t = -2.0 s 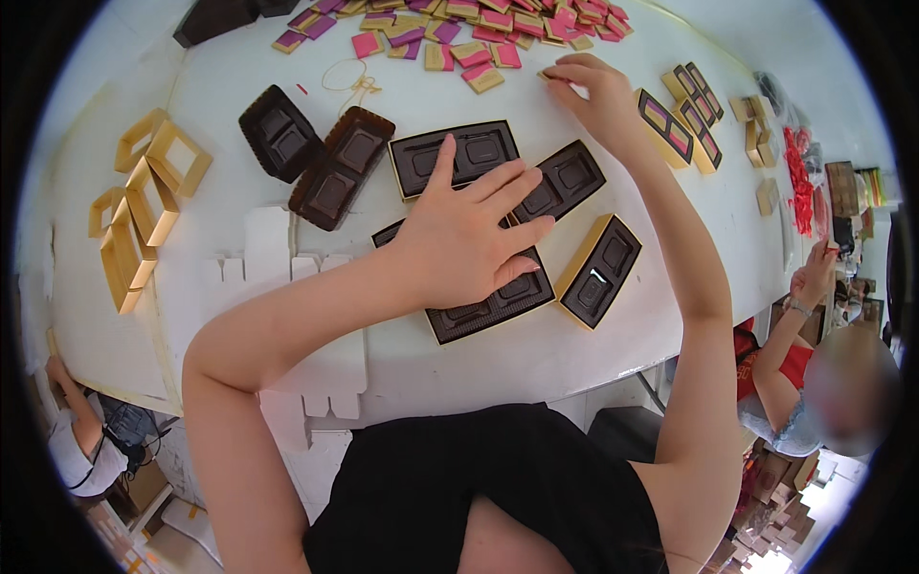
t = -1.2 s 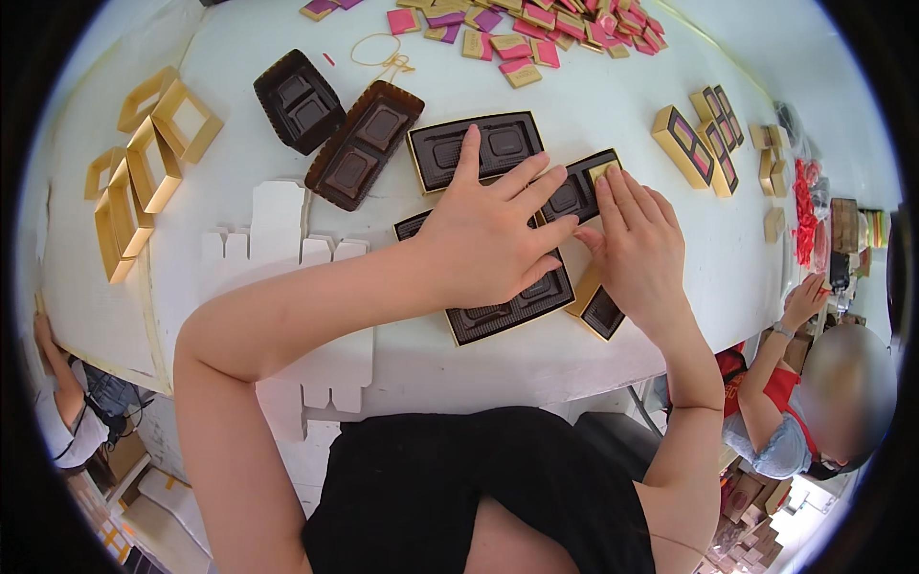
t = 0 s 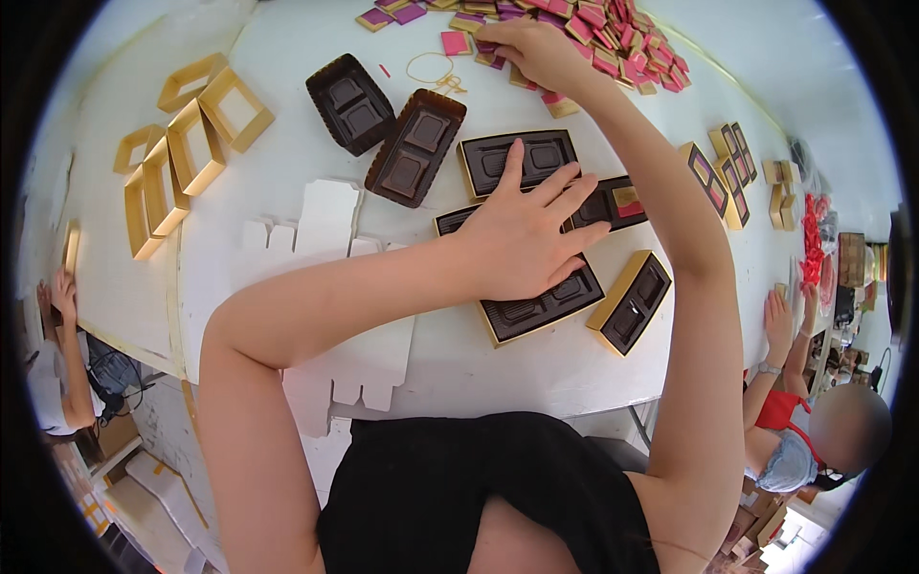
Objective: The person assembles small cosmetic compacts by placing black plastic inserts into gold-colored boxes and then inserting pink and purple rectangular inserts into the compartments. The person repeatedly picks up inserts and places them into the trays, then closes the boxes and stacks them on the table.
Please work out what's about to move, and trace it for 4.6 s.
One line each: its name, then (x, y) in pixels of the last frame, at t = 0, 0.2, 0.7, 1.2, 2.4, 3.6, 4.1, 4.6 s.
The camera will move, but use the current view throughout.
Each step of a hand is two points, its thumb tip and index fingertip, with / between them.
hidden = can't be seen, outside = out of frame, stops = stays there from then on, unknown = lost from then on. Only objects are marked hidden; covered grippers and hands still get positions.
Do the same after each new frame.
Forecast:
gold box with black insert: (607, 205) (607, 205) (608, 202) (727, 190) stops
gold box with black insert: (518, 162) (518, 162) (518, 162) (518, 162) (518, 162) (620, 164) (676, 157) (676, 157)
gold box with black insert: (485, 230) (485, 230) (485, 230) (485, 230) (485, 230) (485, 230) (504, 208) (506, 197)
gold box with black insert: (540, 300) (540, 300) (540, 300) (540, 300) (540, 300) (540, 300) (542, 267) (549, 253)
purple and gold packet: (491, 46) (574, 77) (579, 204) hidden hidden hidden hidden hidden
pink and gold packet: hidden hidden hidden hidden hidden (552, 104) (555, 105) (575, 145)
left hand: (576, 268)/(597, 228) (570, 256)/(567, 182) (561, 251)/(563, 177) (537, 332)/(575, 240) (532, 293)/(537, 195) (538, 319)/(564, 233) (533, 327)/(558, 240) (532, 288)/(556, 229)
right hand: (499, 50)/(482, 34) (587, 94)/(565, 70) (606, 230)/(580, 198) (647, 130)/(640, 106) (493, 56)/(470, 36) (635, 189)/(619, 151) (555, 118)/(556, 94) (582, 151)/(568, 123)

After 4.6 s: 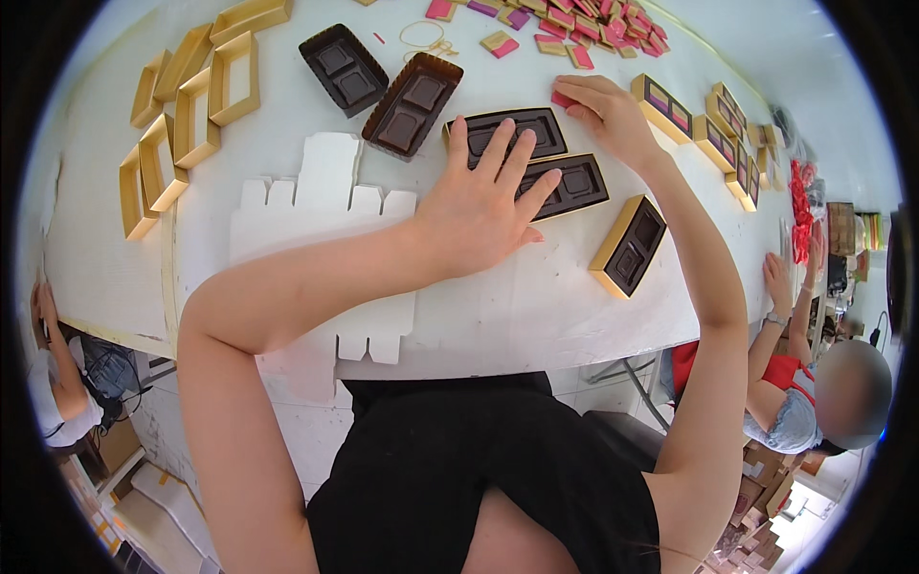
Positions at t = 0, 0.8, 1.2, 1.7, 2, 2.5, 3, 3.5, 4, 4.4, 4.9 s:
gold box with black insert: (505, 138) (500, 125) (495, 121) (510, 113) (510, 113) (510, 113) (510, 113) (510, 113) (510, 113) (510, 113) (509, 102)
gold box with black insert: (550, 189) (550, 178) (544, 164) (545, 163) (545, 163) (545, 163) (545, 163) (545, 163) (545, 163) (548, 158) (546, 150)
pink and gold packet: (566, 98) (534, 112) stops
pink and gold packet: hidden hidden (580, 86) (577, 128) (574, 156) stops
purple and gold packet: hidden hidden hidden hidden (485, 3) (517, 105) (493, 110) stops
purple and gold packet: hidden hidden hidden hidden hidden (510, 18) (510, 18) (521, 12) (542, 143) hidden hidden
left hand: (533, 237)/(552, 177) (526, 217)/(554, 165) (519, 203)/(538, 150) (513, 198)/(533, 140) (529, 206)/(552, 144) (511, 209)/(524, 174) (507, 205)/(518, 172) (515, 207)/(517, 136) (494, 214)/(507, 204) (525, 199)/(548, 176) (505, 195)/(528, 147)
right hand: (571, 110)/(556, 84) (538, 72)/(513, 47) (582, 102)/(569, 78) (566, 204)/(551, 150) (500, 20)/(496, 6) (541, 109)/(520, 91) (522, 116)/(490, 96) (525, 24)/(527, 21) (542, 125)/(541, 125) (576, 143)/(590, 140) (622, 256)/(634, 213)

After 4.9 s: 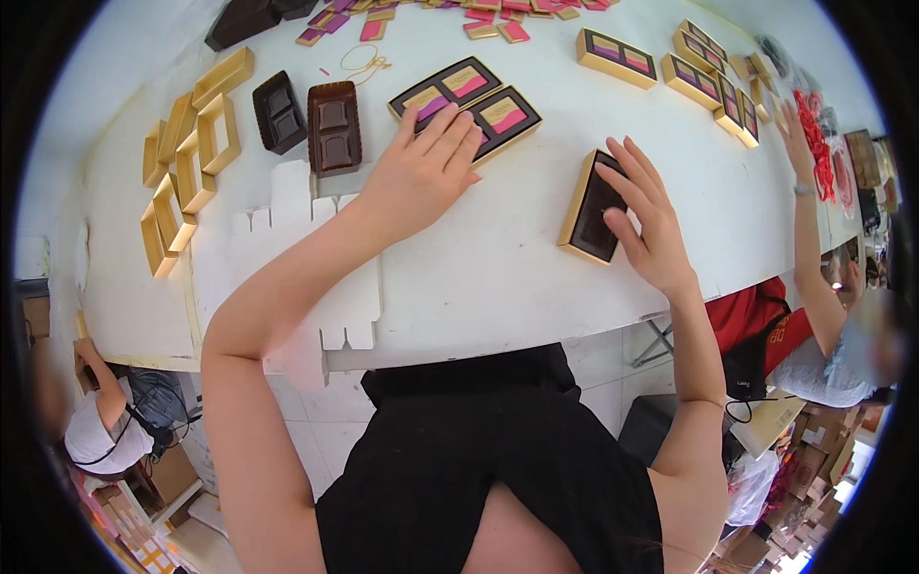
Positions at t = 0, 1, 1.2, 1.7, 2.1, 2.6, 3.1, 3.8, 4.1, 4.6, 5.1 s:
gold box with black insert: (445, 93) (648, 82) (648, 82) (648, 82) (648, 82) (648, 82) (648, 82) (648, 82) (648, 82) hidden hidden
gold box with black insert: (488, 128) (668, 119) (668, 119) (668, 119) (668, 119) (668, 119) (668, 119) (668, 119) (668, 119) hidden hidden
gold box with black insert: (596, 207) (532, 165) (429, 91) (437, 87) (425, 95) (466, 109) (482, 112) (484, 112) (604, 98) hidden hidden
empty gold box: (158, 237) (158, 237) (158, 237) (158, 237) (158, 237) (158, 237) (158, 237) (158, 237) (158, 237) (155, 213) (140, 193)
empty gold box: (174, 212) (174, 212) (174, 212) (174, 212) (174, 212) (174, 212) (174, 212) (174, 212) (174, 212) (185, 197) (164, 179)
empty gold box: (217, 133) (217, 133) (217, 133) (217, 133) (217, 133) (217, 133) (217, 133) (217, 133) (217, 133) (217, 133) (236, 134)
pink and gold packet: hidden (485, 29) (468, 35) (463, 82) (461, 86) (523, 105) (523, 105) hidden hidden hidden hidden
purple and gold packet: hidden hidden hidden hidden hidden (431, 33) (453, 36) hidden hidden hidden hidden
left hand: (470, 182)/(476, 130) (507, 179)/(539, 151) (431, 137)/(456, 99) (426, 113)/(430, 74) (422, 122)/(420, 87) (457, 148)/(437, 96) (466, 155)/(441, 88) (463, 152)/(446, 85) (265, 115)/(241, 108) (204, 163)/(188, 186) (161, 201)/(147, 189)
right hand: (599, 218)/(601, 170) (519, 40)/(505, 26) (491, 39)/(470, 31) (448, 67)/(463, 44) (453, 91)/(451, 73) (431, 33)/(439, 29) (452, 45)/(433, 29) (484, 146)/(463, 109) (599, 121)/(599, 82) (485, 78)/(463, 54) (228, 126)/(227, 128)

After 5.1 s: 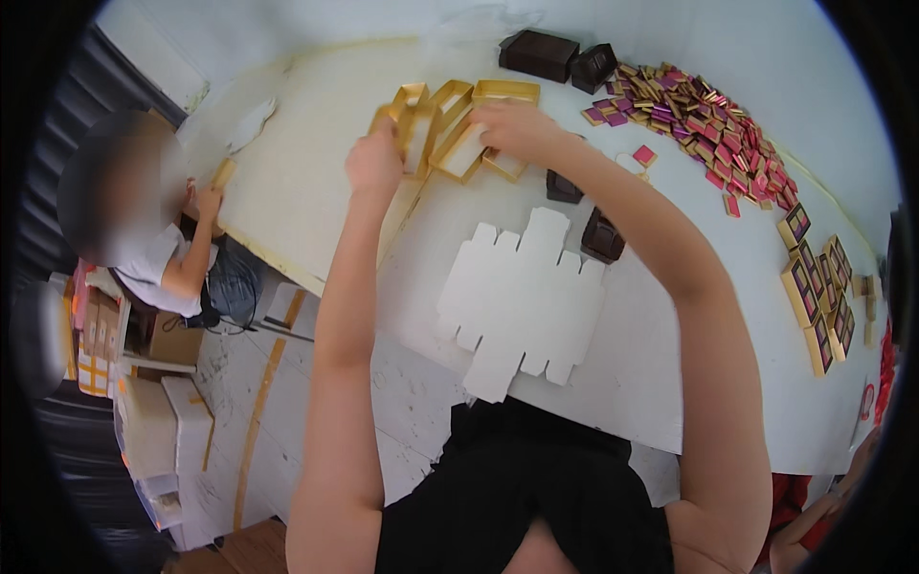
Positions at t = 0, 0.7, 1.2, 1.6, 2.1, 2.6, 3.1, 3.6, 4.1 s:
empty gold box: (459, 148) (710, 282) stops
empty gold box: (505, 155) (722, 251) stops
empty gold box: (507, 93) (507, 93) (507, 93) (507, 93) (507, 93) (753, 289) (746, 376) (746, 376) (750, 353)
empty gold box: (449, 105) (449, 105) (436, 123) (641, 214) (690, 311) stops
empty gold box: (409, 100) (409, 100) (406, 120) (627, 271) (680, 354) (688, 352) (684, 353) (674, 349) (674, 349)
empty gold box: hidden (414, 99) (383, 110) (580, 333) (639, 404) (620, 408) (620, 408) (704, 405) (723, 385)
black plastic tray: (564, 179) (564, 179) (564, 179) (564, 179) (564, 179) (564, 179) (564, 179) (564, 179) (595, 174)
left hand: (394, 153)/(386, 134) (698, 223)/(684, 198) (418, 128)/(400, 107) (574, 278)/(617, 238) (666, 334)/(699, 277) (699, 289)/(708, 279) (683, 374)/(706, 355) (668, 338)/(706, 291) (595, 200)/(582, 190)
right hand: (499, 143)/(496, 143) (760, 310)/(766, 291) (787, 300)/(786, 286) (799, 302)/(800, 291) (794, 313)/(796, 302) (804, 305)/(806, 295) (782, 327)/(789, 310) (707, 435)/(714, 432) (749, 369)/(773, 335)

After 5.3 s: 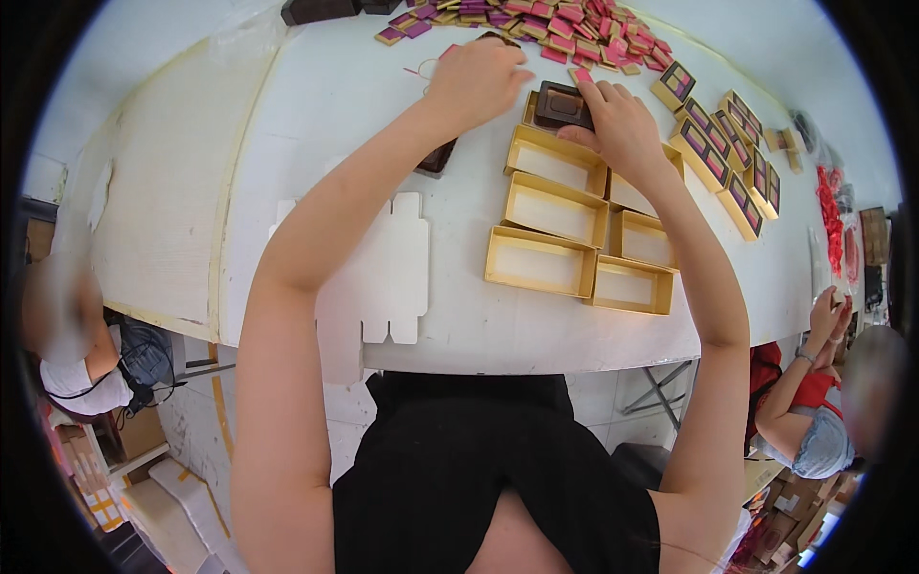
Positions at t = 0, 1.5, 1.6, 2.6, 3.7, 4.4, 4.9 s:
black plastic tray: (495, 43) (652, 85) (670, 91) (639, 142) hidden (653, 151) (653, 151)
dark brown plastic tray: (439, 148) (439, 148) (439, 148) (439, 148) (568, 149) (553, 160) (547, 160)
left hand: (519, 75)/(515, 60) (629, 47)/(634, 53) (632, 61)/(631, 60) (609, 155)/(613, 130) (524, 117)/(488, 132) (509, 139)/(500, 143) (513, 142)/(497, 143)
right hand: (561, 133)/(581, 87) (655, 106)/(672, 50) (665, 115)/(684, 63) (663, 139)/(667, 129) (573, 173)/(595, 141) (589, 142)/(568, 127) (583, 145)/(566, 132)

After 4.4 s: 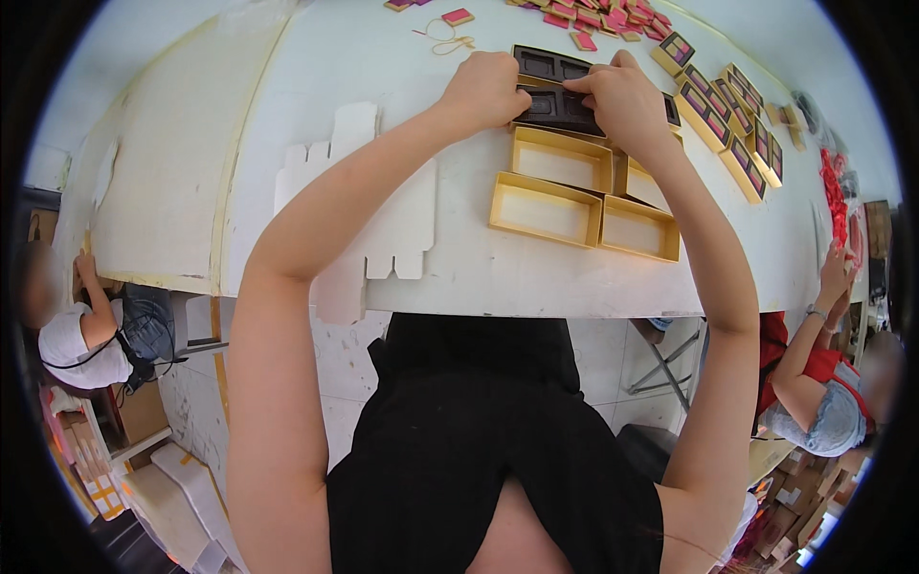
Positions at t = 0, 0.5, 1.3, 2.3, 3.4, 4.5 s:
stack of black plastic trays: hidden hidden outside (554, 29) (475, 51) (614, 58)
left hand: (514, 93)/(505, 99) (518, 96)/(503, 99) outside (510, 0)/(523, 11) (605, 142)/(604, 125) (594, 41)/(591, 36)
right hand: (591, 98)/(571, 84) (586, 101)/(570, 88) (582, 66)/(586, 7) (670, 101)/(689, 50) (668, 141)/(664, 119) (636, 87)/(651, 37)

